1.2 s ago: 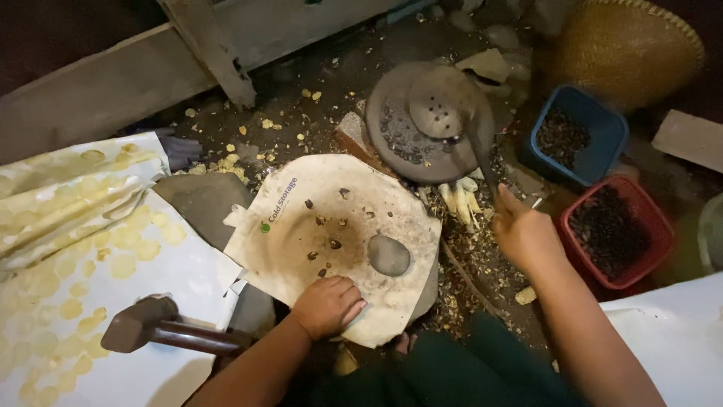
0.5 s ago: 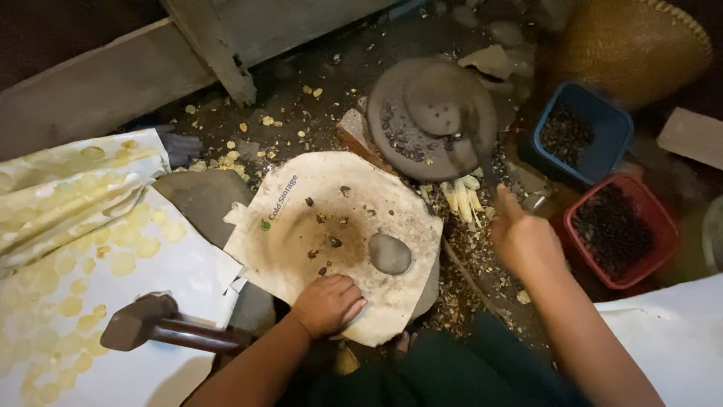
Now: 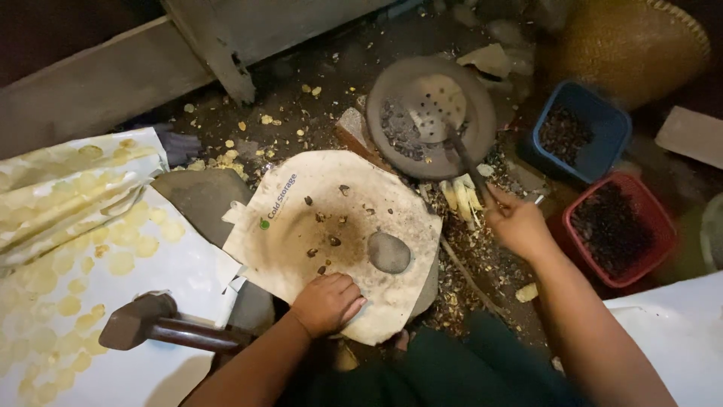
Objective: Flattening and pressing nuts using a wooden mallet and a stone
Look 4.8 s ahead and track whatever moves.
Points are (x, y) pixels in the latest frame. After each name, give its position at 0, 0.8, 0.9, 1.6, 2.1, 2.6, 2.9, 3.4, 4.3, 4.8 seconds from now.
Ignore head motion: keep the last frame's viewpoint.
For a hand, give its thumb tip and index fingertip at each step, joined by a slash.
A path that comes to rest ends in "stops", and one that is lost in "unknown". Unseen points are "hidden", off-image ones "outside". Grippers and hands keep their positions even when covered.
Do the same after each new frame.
long-handled perforated metal skimmer: (451, 133) (457, 132) (463, 132) (459, 139) (425, 153) (439, 149) (434, 151) (405, 160) (431, 140) (431, 140)
round grey stone: (389, 252) (389, 252) (389, 252) (389, 252) (389, 252) (389, 252) (389, 252) (389, 252) (391, 244) (358, 249)
left hand: (366, 300)/(352, 299) (366, 301)/(353, 298) (366, 302)/(352, 299) (366, 301)/(352, 299) (363, 300)/(354, 297) (353, 252)/(340, 256) (333, 193)/(344, 195) (318, 171)/(340, 175) (351, 253)/(345, 244) (342, 252)/(344, 243)
right hand: (488, 212)/(488, 191) (499, 219)/(498, 196) (502, 217)/(502, 195) (503, 217)/(504, 194) (484, 221)/(486, 203) (492, 226)/(493, 207) (490, 227)/(493, 210) (496, 259)/(498, 229) (389, 264)/(388, 231) (361, 266)/(360, 239)

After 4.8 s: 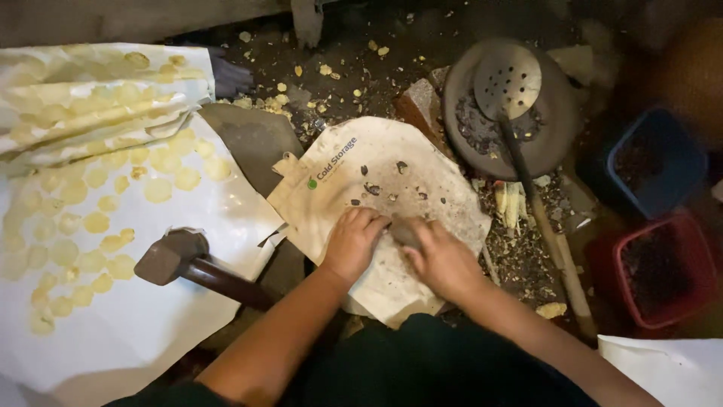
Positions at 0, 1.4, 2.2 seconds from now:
round grey stone: (407, 232) (426, 238) (430, 212)
left hand: (384, 230)/(388, 221) (373, 226)/(375, 222) (404, 224)/(399, 212)
right hand: (406, 250)/(410, 222) (420, 240)/(429, 221) (426, 229)/(434, 200)

